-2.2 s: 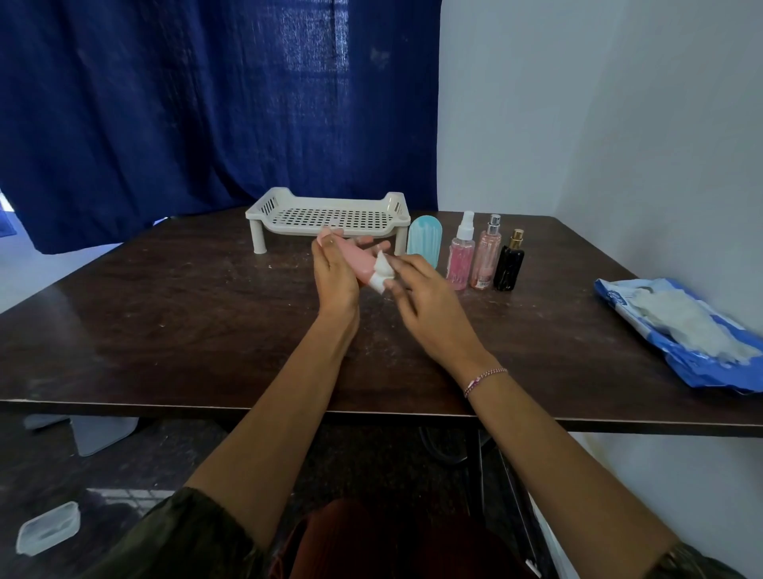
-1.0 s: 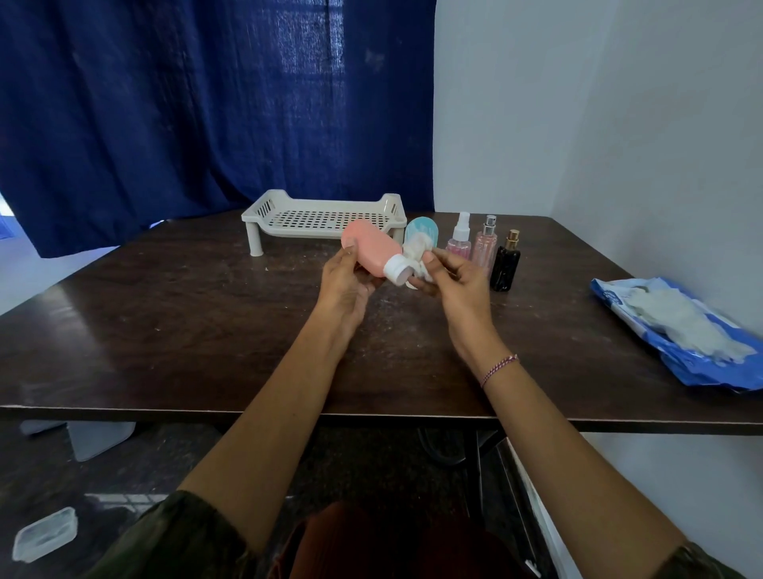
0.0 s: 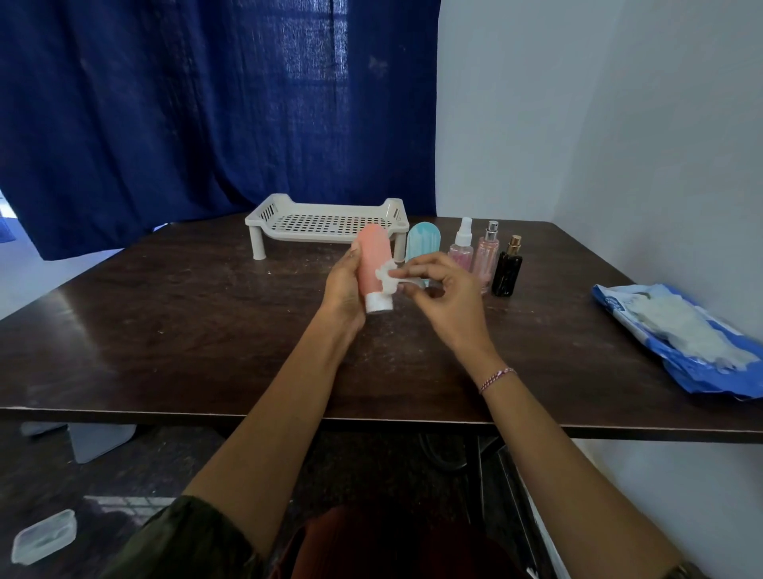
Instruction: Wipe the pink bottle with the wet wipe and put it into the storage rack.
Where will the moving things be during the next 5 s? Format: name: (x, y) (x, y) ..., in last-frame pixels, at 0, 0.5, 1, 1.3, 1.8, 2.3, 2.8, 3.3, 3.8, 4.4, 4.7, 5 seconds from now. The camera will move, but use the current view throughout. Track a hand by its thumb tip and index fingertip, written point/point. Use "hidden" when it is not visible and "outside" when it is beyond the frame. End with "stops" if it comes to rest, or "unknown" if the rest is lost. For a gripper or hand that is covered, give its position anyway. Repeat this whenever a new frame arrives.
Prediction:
pink squeeze bottle: (374, 265) (400, 293) (380, 275) (363, 265) (369, 268) (396, 282) (410, 294) (397, 299) (343, 250) (343, 240) (335, 218) (308, 186)
white wet wipe: (391, 278) (426, 248) (386, 278) (385, 286) (417, 268) (426, 269) (434, 265) (439, 276) (379, 311) (388, 318) stops
left hand: (362, 246)/(368, 249) (396, 263)/(408, 268) (368, 248)/(387, 247) (344, 243)/(346, 242) (348, 241)/(350, 238) (383, 255)/(397, 250) (397, 264)/(409, 266) (383, 267)/(398, 270) (323, 220)/(338, 223) (322, 208)/(331, 211) (314, 189)/(325, 193) (280, 180)/(290, 190)
right hand: (398, 286)/(394, 266) (433, 257)/(434, 239) (401, 282)/(392, 269) (399, 290)/(401, 280) (424, 261)/(430, 253) (427, 269)/(436, 263) (432, 275)/(438, 265) (457, 261)/(462, 259) (385, 298)/(385, 286) (373, 229)/(385, 231) (329, 211)/(344, 208) (305, 191)/(325, 183)

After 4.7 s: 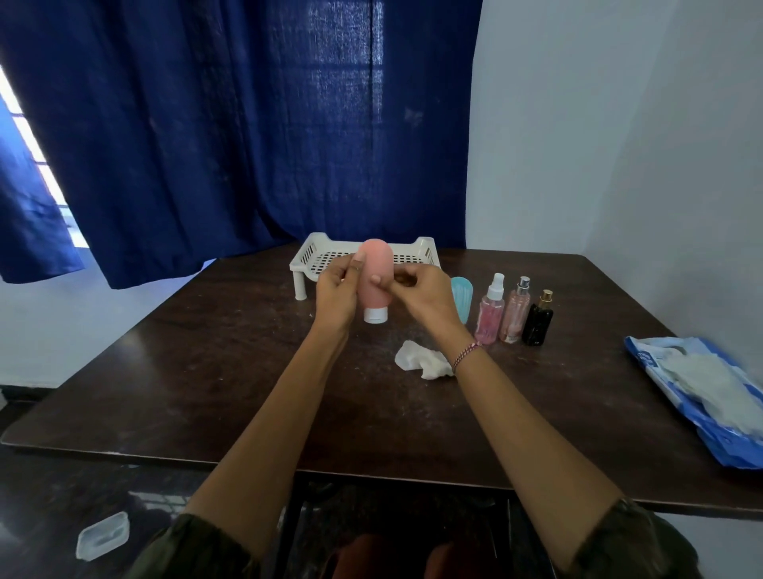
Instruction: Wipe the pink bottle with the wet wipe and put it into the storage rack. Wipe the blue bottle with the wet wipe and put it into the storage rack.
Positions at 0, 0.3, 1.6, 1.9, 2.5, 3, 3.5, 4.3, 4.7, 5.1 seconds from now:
pink squeeze bottle: (376, 279) (351, 247) (315, 248) stops
white wet wipe: (422, 361) (422, 361) (422, 361) (422, 361) (422, 361) (422, 361) (422, 361) (422, 361) (421, 373) (444, 319)
blue squeeze bottle: (460, 300) (460, 300) (460, 300) (460, 300) (460, 300) (460, 300) (425, 307) (413, 308) stops
left hand: (356, 253)/(366, 254) (325, 240)/(333, 246) (286, 246)/(286, 240) (306, 237)/(304, 229) (415, 260)/(414, 248) (446, 286)/(444, 276) (413, 285)/(413, 275) (402, 285)/(421, 280) (396, 280)/(412, 272) (394, 279)/(409, 275)
right hand: (371, 275)/(383, 267) (347, 248)/(364, 238) (324, 253)/(337, 237) (339, 248)/(356, 233) (450, 247)/(450, 238) (469, 279)/(467, 271) (435, 281)/(433, 270) (432, 309)/(433, 295) (415, 379)/(408, 356) (444, 308)/(438, 297)

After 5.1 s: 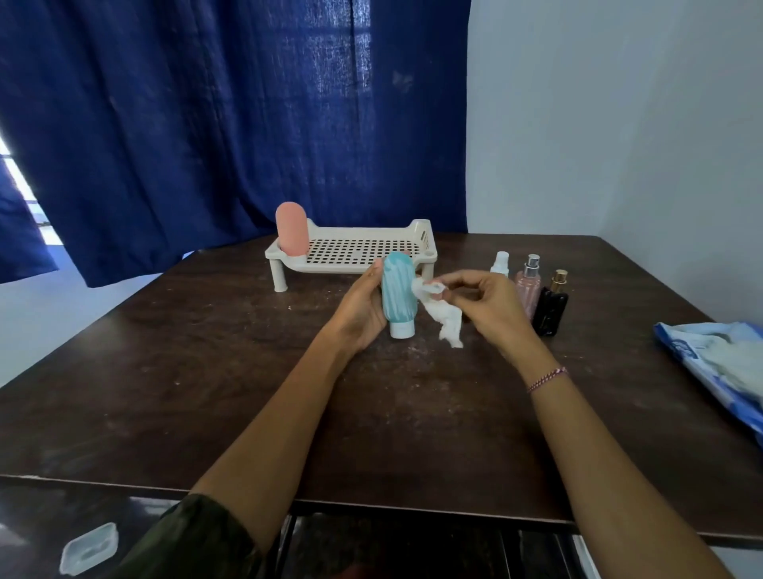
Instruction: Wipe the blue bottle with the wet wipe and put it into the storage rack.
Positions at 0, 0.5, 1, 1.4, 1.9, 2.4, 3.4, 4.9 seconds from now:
white wet wipe: (441, 309) (444, 262) (430, 277) (428, 276) (421, 275) (403, 286) (406, 308) (401, 327)
blue squeeze bottle: (399, 293) (410, 300) (417, 309) (418, 310) (418, 310) (411, 309) (414, 306) (407, 301)
left hand: (380, 263)/(399, 259) (394, 267)/(416, 264) (407, 272)/(430, 264) (410, 273)/(433, 263) (410, 275)/(428, 265) (409, 277)/(420, 262) (407, 271)/(418, 263) (399, 268)/(416, 265)
right hand: (438, 295)/(431, 282) (434, 278)/(443, 254) (438, 283)/(430, 260) (439, 284)/(428, 262) (432, 296)/(423, 272) (408, 303)/(406, 284) (416, 327)/(405, 305) (411, 328)/(403, 314)

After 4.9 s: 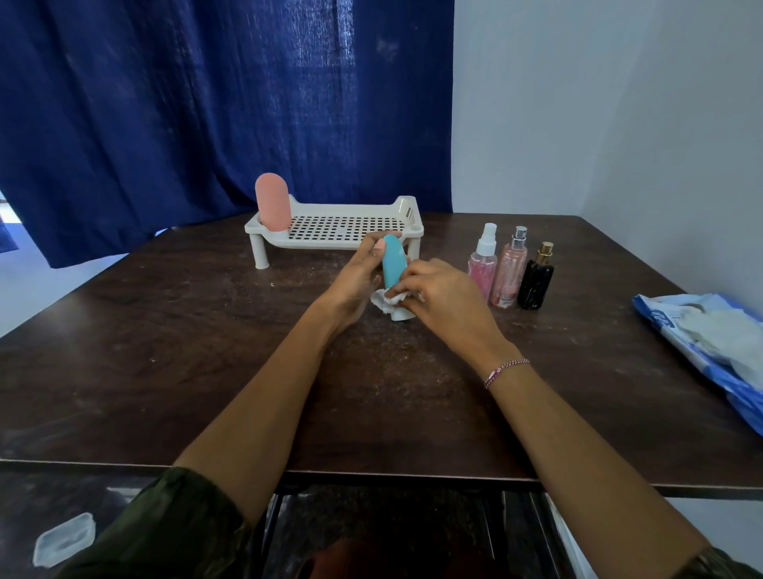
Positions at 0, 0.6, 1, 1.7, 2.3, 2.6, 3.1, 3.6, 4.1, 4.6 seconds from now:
white wet wipe: (387, 303) (400, 262) (388, 305) (423, 243) (418, 242) (415, 243) (401, 280) (402, 266) (402, 290) (405, 273)
left hand: (386, 240)/(403, 237) (395, 245)/(417, 240) (384, 240)/(409, 234) (398, 249)/(416, 235) (403, 246)/(420, 227) (401, 247)/(420, 226) (383, 241)/(408, 235) stops
right hand: (399, 300)/(391, 286) (412, 268)/(409, 250) (398, 306)/(390, 291) (430, 244)/(435, 229) (428, 245)/(430, 230) (428, 247)/(429, 229) (410, 281)/(408, 267) (411, 273)/(410, 255) (411, 290)/(404, 274) (414, 280)/(411, 261)

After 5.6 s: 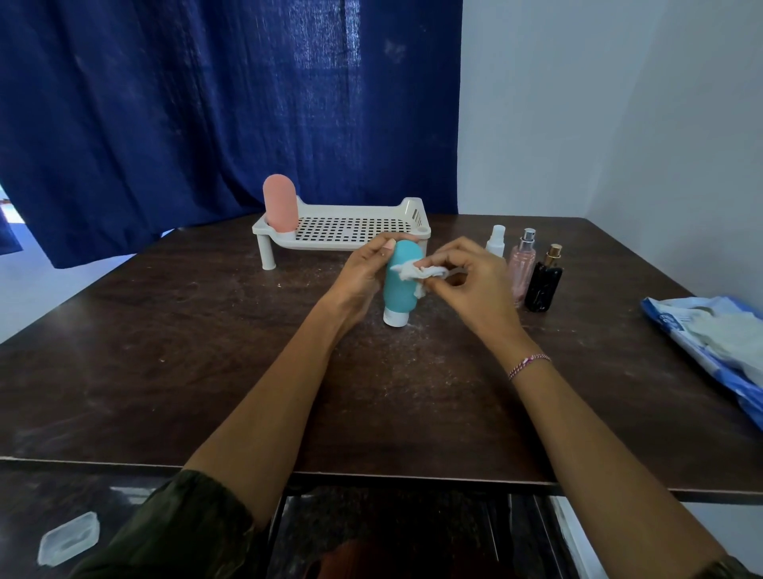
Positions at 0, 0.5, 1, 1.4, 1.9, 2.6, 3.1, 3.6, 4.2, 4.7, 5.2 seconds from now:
white wet wipe: (416, 272) (408, 293) (405, 301) (417, 279) (416, 274) (414, 273) (413, 274) (388, 290) (395, 280) (403, 279) (419, 268)
blue squeeze bottle: (402, 283) (401, 277) (396, 273) (389, 268) (396, 267) (394, 262) (397, 263) (393, 255) (401, 271) (403, 276) (406, 280)
left hand: (396, 243)/(413, 242) (401, 248)/(401, 231) (417, 258)/(391, 229) (389, 241)/(375, 224) (389, 244)/(390, 231) (385, 238)/(386, 215) (390, 236)/(391, 211) (389, 237)/(393, 216) (399, 245)/(407, 219) (402, 250)/(413, 218) (406, 250)/(422, 223)
right hand: (420, 279)/(419, 259) (412, 295)/(408, 278) (409, 303)/(401, 285) (421, 279)/(425, 262) (429, 264)/(424, 255) (416, 278)/(415, 255) (423, 276)/(415, 252) (403, 294)/(387, 273) (410, 286)/(395, 261) (416, 282)/(404, 255) (425, 272)/(419, 245)

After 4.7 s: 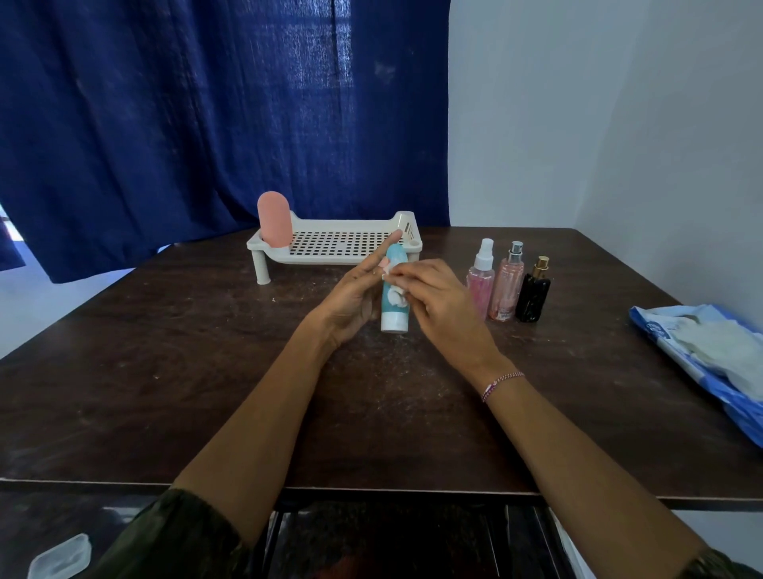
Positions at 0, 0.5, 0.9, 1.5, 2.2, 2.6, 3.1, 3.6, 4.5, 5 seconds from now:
white wet wipe: (395, 293) (410, 282) (418, 278) (425, 273) (381, 295) (423, 274) (389, 298) (419, 276) (398, 290) (402, 283)
blue squeeze bottle: (395, 289) (398, 293) (401, 298) (404, 299) (393, 280) (401, 299) (384, 276) (395, 292) (385, 281) (382, 284)
left hand: (393, 264)/(403, 233) (396, 264)/(412, 238) (401, 266)/(419, 243) (403, 269)/(424, 260) (388, 259)/(406, 253) (398, 269)/(419, 262) (373, 254)/(395, 250) (390, 265)/(408, 260) (374, 255)/(394, 258) (375, 254)/(390, 259)
right hand: (407, 295)/(395, 269) (416, 285)/(410, 259) (426, 277)/(420, 253) (434, 272)/(429, 245) (394, 307)/(378, 288) (432, 273)/(424, 250) (403, 302)/(389, 280) (427, 274)/(422, 253) (409, 289)/(401, 268) (410, 286)/(404, 264)

